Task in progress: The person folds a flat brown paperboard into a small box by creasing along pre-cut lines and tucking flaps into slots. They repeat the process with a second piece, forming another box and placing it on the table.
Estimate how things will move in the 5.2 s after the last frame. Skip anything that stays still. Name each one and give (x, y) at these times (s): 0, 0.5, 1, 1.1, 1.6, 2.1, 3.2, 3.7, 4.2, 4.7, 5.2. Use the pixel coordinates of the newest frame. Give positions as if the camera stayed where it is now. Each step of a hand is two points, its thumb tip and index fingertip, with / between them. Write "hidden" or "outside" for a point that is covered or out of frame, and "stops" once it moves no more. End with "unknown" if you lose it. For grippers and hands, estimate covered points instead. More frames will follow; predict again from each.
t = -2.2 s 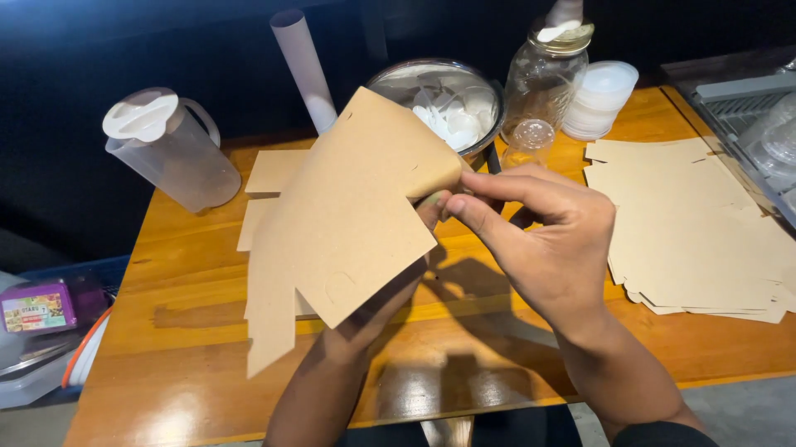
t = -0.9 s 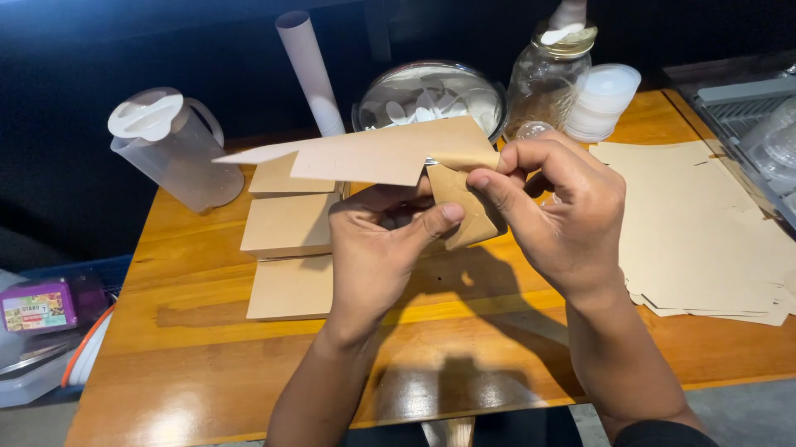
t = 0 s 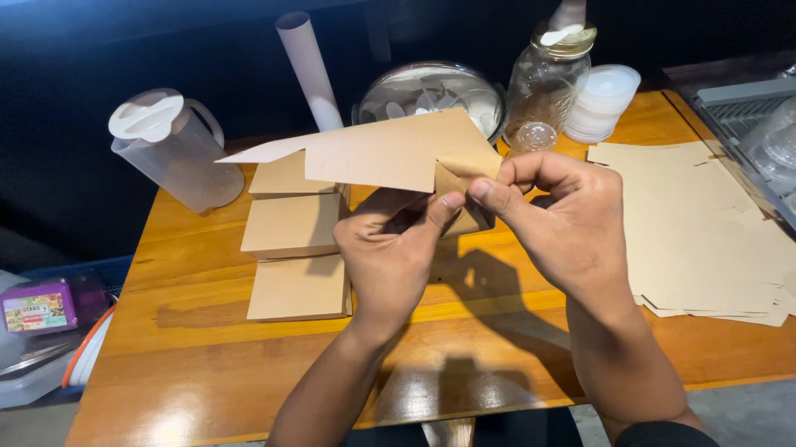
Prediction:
brown paperboard box blank: (404, 155) (419, 162) (434, 157) (436, 156) (433, 158) (372, 148) (386, 159) (473, 142) (478, 211) (489, 249) (503, 255)
left hand: (459, 192)/(452, 201) (455, 192)/(449, 195) (434, 177)/(410, 228) (435, 179)/(427, 217) (438, 182)/(418, 224) (432, 196)/(406, 155) (473, 218)/(471, 201) (464, 260)/(487, 228) (446, 240)/(411, 197) (431, 242)/(474, 154) (489, 263)/(481, 160)
right hand: (473, 181)/(490, 196) (487, 172)/(491, 185) (468, 164)/(470, 180) (468, 166)/(470, 182) (461, 173)/(464, 187) (432, 204)/(473, 187) (490, 182)/(509, 168) (505, 213)/(547, 160) (524, 184)/(531, 189) (515, 186)/(548, 206) (553, 180)/(525, 203)

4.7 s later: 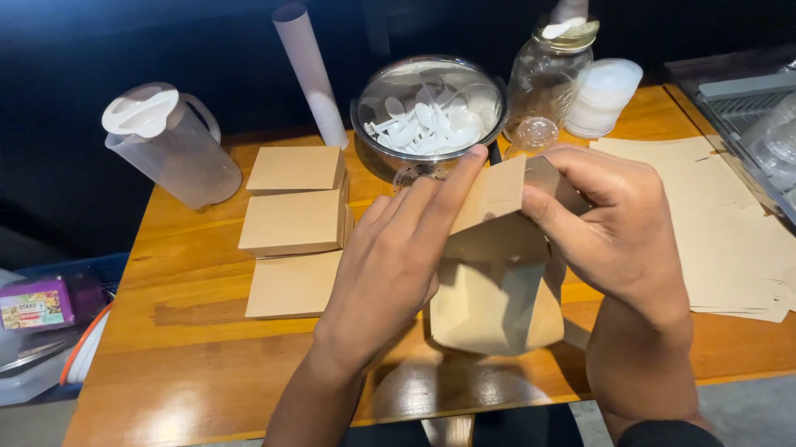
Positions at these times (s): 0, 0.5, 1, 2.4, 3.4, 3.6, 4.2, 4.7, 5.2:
brown paperboard box blank: (491, 248) (506, 255) (513, 243) (522, 277) (509, 261) (502, 244) (512, 196) (502, 190) (500, 208)
left hand: (433, 242)/(477, 151) (492, 264)/(484, 157) (513, 248)/(468, 164) (451, 231)/(448, 209) (389, 250)/(371, 225) (376, 195)/(343, 153) (389, 182)/(350, 173) (421, 206)/(402, 170) (388, 196)/(403, 148)
right hand: (518, 185)/(552, 205) (558, 178)/(529, 202) (518, 163)/(518, 178) (514, 235)/(511, 230) (545, 137)/(534, 134) (564, 132)/(565, 137) (638, 89)/(637, 102) (645, 121)/(645, 140) (603, 96)/(598, 101)

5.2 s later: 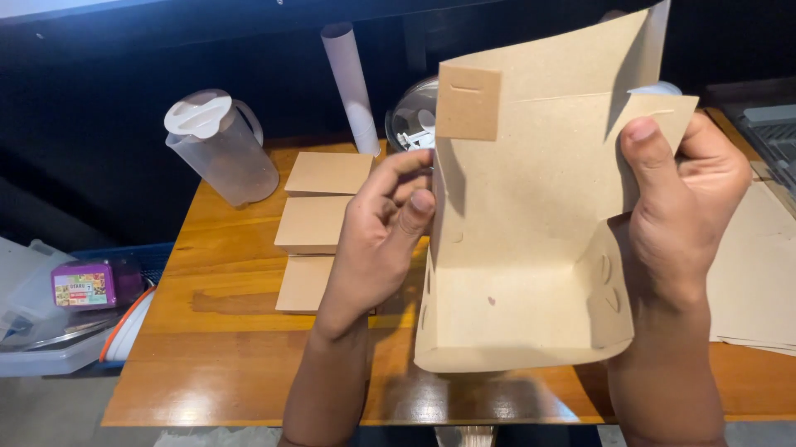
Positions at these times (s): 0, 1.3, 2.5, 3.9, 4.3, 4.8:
brown paperboard box blank: (529, 217) (502, 208) (554, 245) (531, 196) (524, 196) (518, 190)
left hand: (428, 198)/(440, 157) (416, 182)/(425, 192) (502, 233)/(502, 224) (472, 215)/(473, 208) (472, 215)/(472, 209) (469, 211)/(463, 207)
right hand: (633, 118)/(629, 122) (544, 162)/(577, 130) (588, 192)/(586, 192) (503, 220)/(509, 214) (498, 226)/(515, 234) (488, 230)/(506, 233)

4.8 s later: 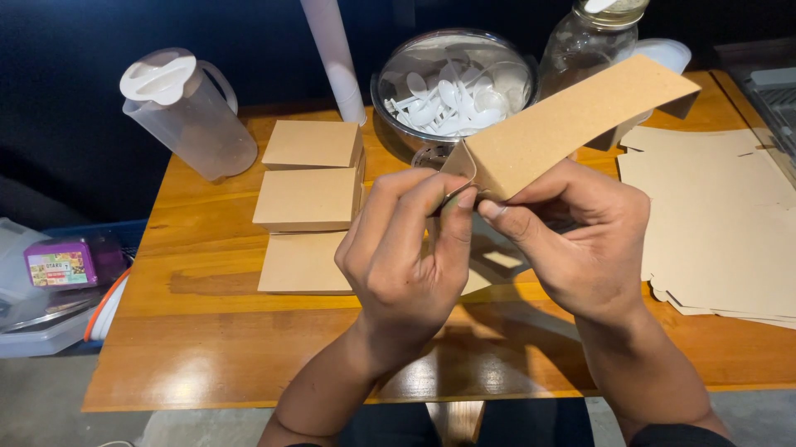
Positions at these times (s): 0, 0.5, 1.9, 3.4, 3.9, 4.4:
brown paperboard box blank: (522, 161) (520, 178) (523, 166) (521, 189) (509, 179) (479, 155)
left hand: (466, 189)/(459, 184) (461, 183)/(451, 177) (473, 202)/(483, 173) (511, 221)/(499, 169) (441, 175)/(434, 123) (396, 159)/(395, 135)
right hand: (485, 208)/(506, 212) (484, 213)/(489, 197) (505, 191)/(510, 191) (502, 191)/(487, 167) (569, 211)/(520, 185) (621, 117)/(635, 112)

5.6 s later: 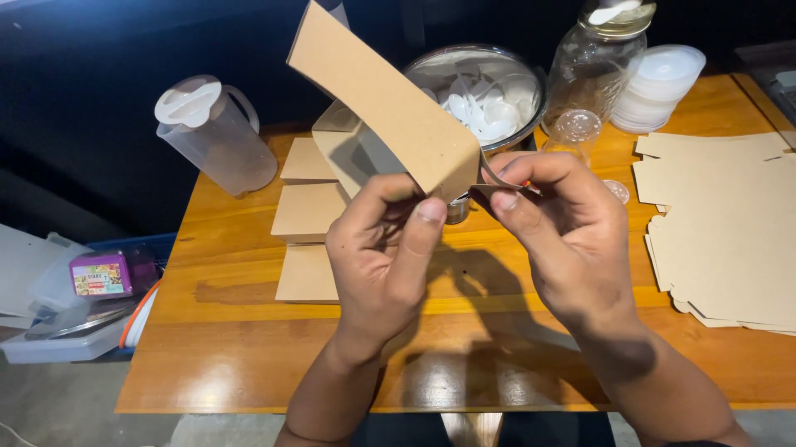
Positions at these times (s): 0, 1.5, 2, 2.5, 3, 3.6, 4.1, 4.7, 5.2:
brown paperboard box blank: (398, 137) (396, 146) (394, 169) (403, 148) (402, 217) (399, 208) (396, 163) (395, 161) (405, 155)
left hand: (436, 203)/(437, 205) (461, 200)/(461, 197) (476, 204)/(471, 210) (460, 206)/(454, 197) (461, 271)/(449, 219) (490, 236)/(474, 218) (459, 208)/(443, 198) (461, 208)/(446, 206) (459, 211)/(451, 203)
right hand: (500, 199)/(505, 183) (494, 193)/(481, 193) (492, 191)/(503, 197) (487, 196)/(500, 190) (485, 240)/(486, 231) (498, 205)/(507, 207) (496, 199)/(507, 198) (477, 210)/(486, 214) (472, 215)/(478, 210)

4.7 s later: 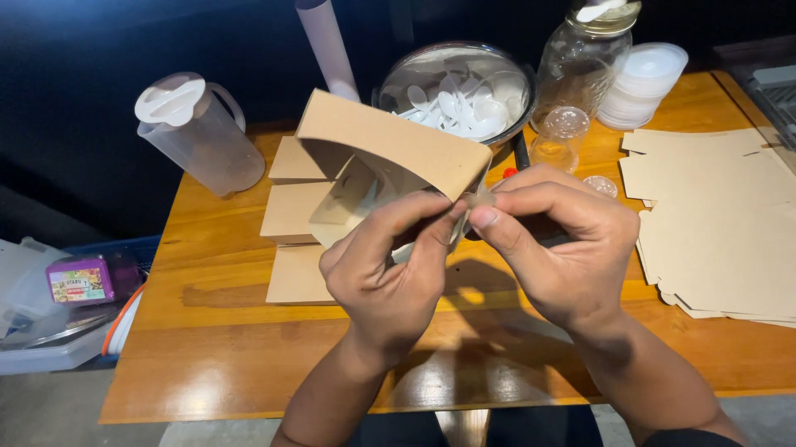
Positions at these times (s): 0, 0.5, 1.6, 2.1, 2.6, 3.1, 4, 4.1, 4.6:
brown paperboard box blank: (392, 159) (401, 152) (466, 210) (451, 227) (448, 225) (424, 174) (401, 178) (400, 165) (405, 168)
left hand: (460, 206)/(444, 203) (458, 209)/(449, 201) (476, 227)/(451, 199) (437, 182)/(440, 181) (436, 191)/(450, 188) (458, 212)/(442, 191) (464, 206)/(457, 200) (447, 199)/(451, 206) (437, 195)/(451, 214)
right hand: (475, 208)/(484, 212) (469, 212)/(476, 208) (470, 217)/(510, 159) (473, 211)/(498, 171) (476, 213)/(500, 177) (459, 222)/(480, 184) (476, 207)/(484, 201) (471, 212)/(477, 207) (466, 207)/(480, 196)

